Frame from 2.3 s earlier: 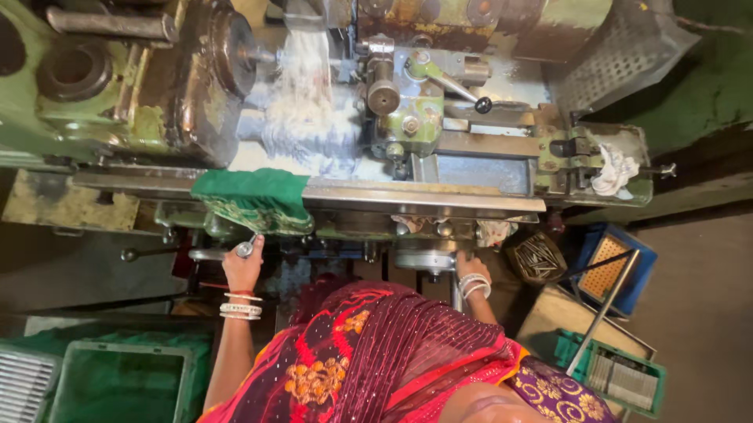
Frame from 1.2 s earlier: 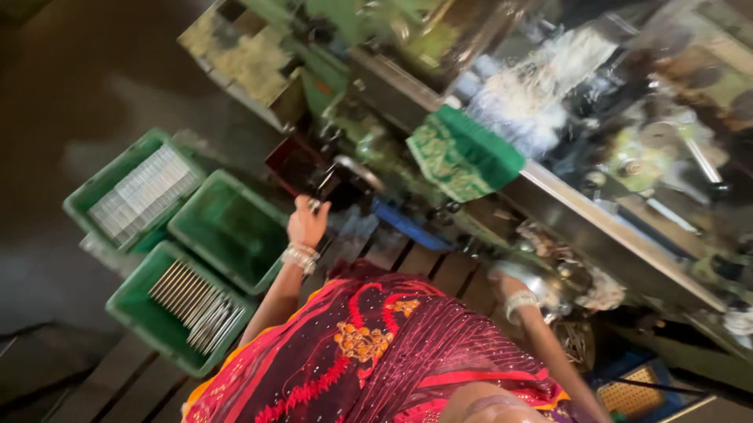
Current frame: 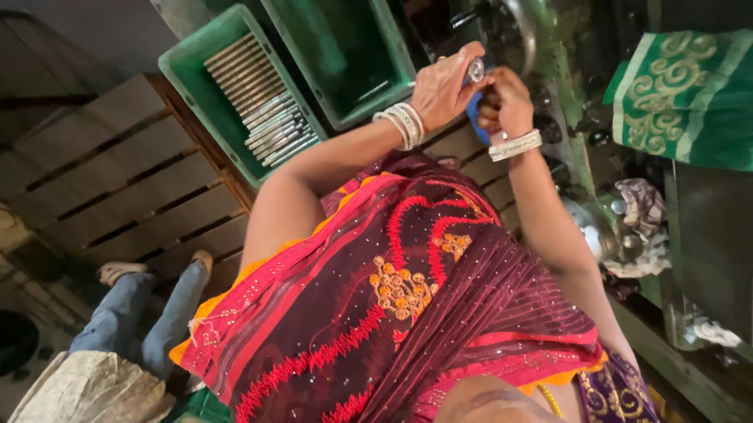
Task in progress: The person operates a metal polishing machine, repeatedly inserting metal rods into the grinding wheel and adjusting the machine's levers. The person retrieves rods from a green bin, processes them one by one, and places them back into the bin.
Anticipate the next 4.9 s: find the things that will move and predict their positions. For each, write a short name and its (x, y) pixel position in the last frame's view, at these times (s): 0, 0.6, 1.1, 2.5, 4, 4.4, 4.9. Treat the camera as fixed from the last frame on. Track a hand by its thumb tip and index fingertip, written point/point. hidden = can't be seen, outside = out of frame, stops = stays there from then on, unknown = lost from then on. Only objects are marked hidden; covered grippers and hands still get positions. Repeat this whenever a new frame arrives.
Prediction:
steel rod: (475, 71) (382, 62) (372, 102) stops
metal clamp collar: (475, 71) (598, 99) (601, 153) (583, 108) (568, 111) (566, 115) (578, 142)
left hand: (486, 83)/(475, 57) (389, 66)/(388, 51) (252, 82)/(246, 73) (227, 121)/(241, 130) (286, 141)/(271, 134) (317, 146)/(291, 99) unknown
right hand: (500, 76)/(496, 86) (604, 114)/(599, 113) (608, 166)/(596, 171) (594, 120)/(585, 126) (579, 116)/(577, 123) (581, 120)/(577, 127) (596, 147)/(594, 152)

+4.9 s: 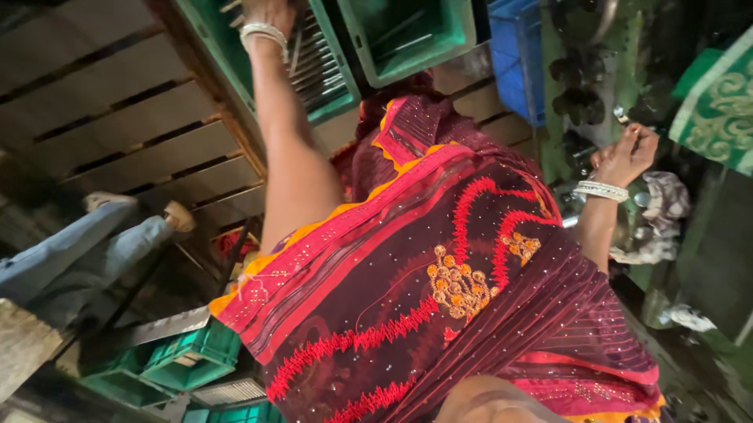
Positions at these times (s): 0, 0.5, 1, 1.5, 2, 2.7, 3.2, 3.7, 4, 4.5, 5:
steel rod: hidden hidden hidden (259, 12) (558, 11) (614, 51) (623, 76) outside outside outside outside
metal clamp collar: (620, 115) (594, 101) (587, 91) (599, 84) (592, 19) (625, 45) (585, 104) outside outside outside outside
right hand: (638, 123)/(634, 129) (611, 109)/(608, 113) (603, 102)/(594, 108) (608, 93)/(590, 99) (598, 39)/(578, 46) (628, 64)/(618, 60) (575, 88)/(546, 118) outside outside outside outside

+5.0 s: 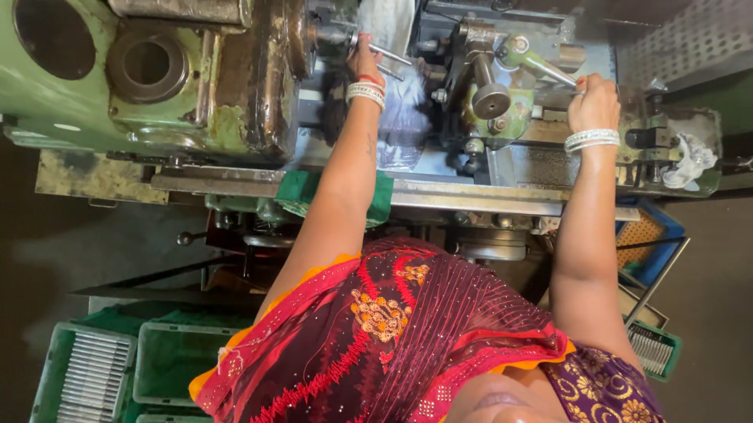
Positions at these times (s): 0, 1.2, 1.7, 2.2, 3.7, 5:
steel rod: (386, 69) (381, 64) hidden hidden (196, 335) (257, 275)
metal clamp collar: hidden hidden hidden hidden (175, 308) (241, 245)
right hand: (579, 78)/(582, 77) (570, 102)/(572, 84) (664, 259)/(672, 259) (526, 231)/(541, 227) (398, 224)/(406, 216) (274, 266)/(259, 261)

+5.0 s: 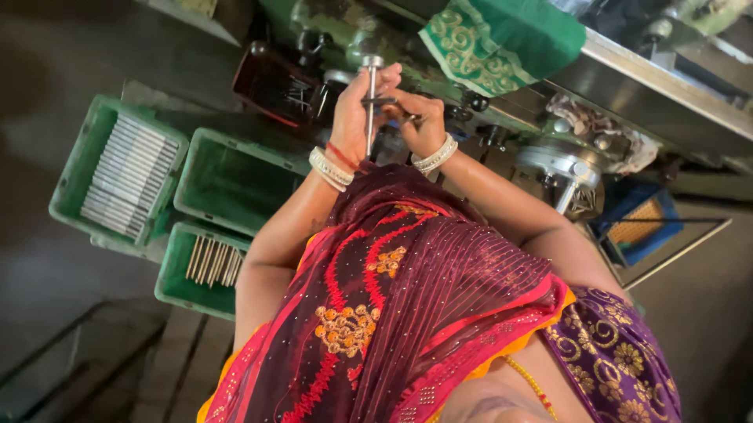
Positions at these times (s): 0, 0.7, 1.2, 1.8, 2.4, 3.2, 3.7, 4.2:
steel rod: (371, 108) (309, 160) (326, 198) (346, 195) (353, 184) (371, 156) (409, 128) (382, 124)
metal clamp collar: (372, 62) (280, 138) (298, 178) hidden hidden (348, 131) (403, 98) (381, 120)
dark snap gauge: (386, 106) (305, 145) (319, 183) (339, 181) (347, 170) (369, 139) (432, 138) hidden
silver handwheel with handle: (558, 166) (552, 173) (530, 170) (524, 172) (519, 175) (556, 169) (564, 163) (564, 163)
left hand: (365, 70)/(389, 76) (288, 118)/(303, 128) (299, 158)/(305, 185) (322, 155)/(326, 183) (328, 142)/(341, 155) (357, 114)/(366, 129) (425, 97)/(436, 108) (405, 126)/(413, 138)
right hand: (395, 104)/(384, 91) (550, 193)/(570, 196) (541, 182)/(557, 180) (546, 176)/(553, 185) (557, 179)/(551, 190) (591, 183)/(584, 181) (437, 148)/(435, 133) (406, 169)/(405, 158)

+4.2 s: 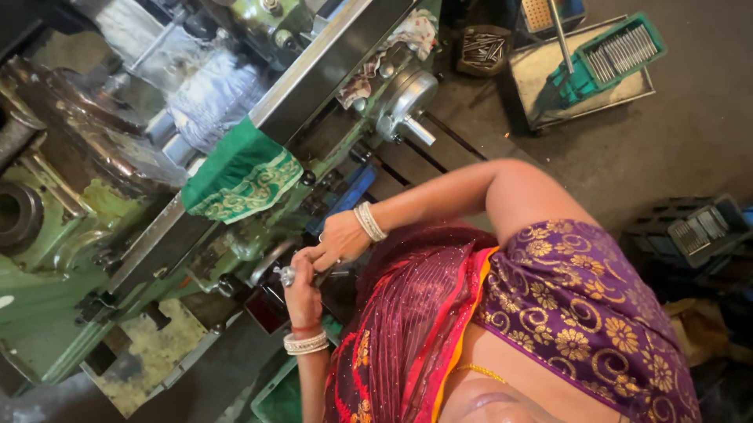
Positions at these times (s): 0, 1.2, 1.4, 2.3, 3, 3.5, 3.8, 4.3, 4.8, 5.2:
steel rod: (289, 276) (290, 275) (307, 257) (248, 361) (294, 265) (272, 232) (288, 243) (317, 288) (325, 280) (344, 326)
metal clamp collar: (286, 276) (265, 262) (284, 235) (217, 362) (297, 272) (275, 239) (297, 235) (325, 260) (304, 213) (329, 161)
dark snap gauge: hidden (329, 223) (340, 247) (396, 157) hidden hidden hidden hidden hidden hidden
left hand: (298, 258)/(315, 250) (273, 267)/(276, 258) (283, 246)/(299, 242) (217, 362)/(230, 357) (302, 259)/(303, 270) (278, 228)/(268, 234) (294, 229)/(277, 234) (320, 254)/(307, 263) (327, 274)/(325, 274) (351, 325)/(340, 321)
right hand: (337, 266)/(325, 265) (339, 219)/(325, 222) (351, 237)/(334, 240) (390, 167)/(392, 160) (349, 128)/(352, 129) (334, 176)/(329, 181) (297, 213)/(301, 213) (312, 248)/(321, 252) (311, 203)/(316, 206) (340, 154)/(346, 157)

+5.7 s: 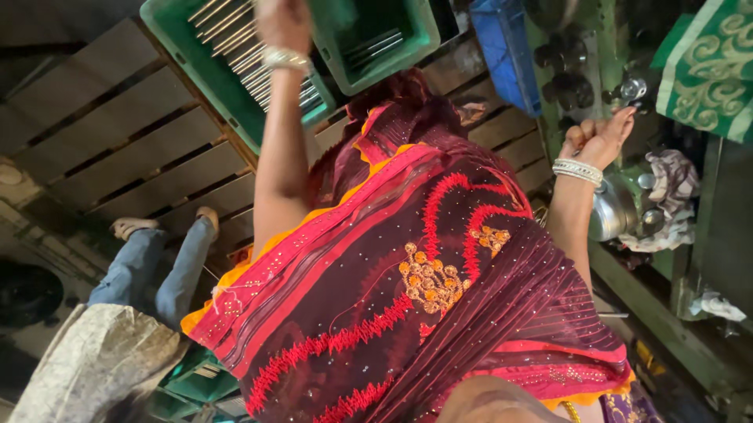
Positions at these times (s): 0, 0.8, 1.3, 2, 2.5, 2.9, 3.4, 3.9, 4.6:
steel rod: hidden (309, 10) (531, 53) (565, 33) outside outside outside outside outside
metal clamp collar: (633, 89) (598, 32) (570, 23) (569, 59) outside outside outside outside outside
right hand: (635, 109)/(619, 112) (601, 46)/(584, 54) (573, 48)/(555, 57) (570, 75)/(540, 91) outside outside outside outside outside

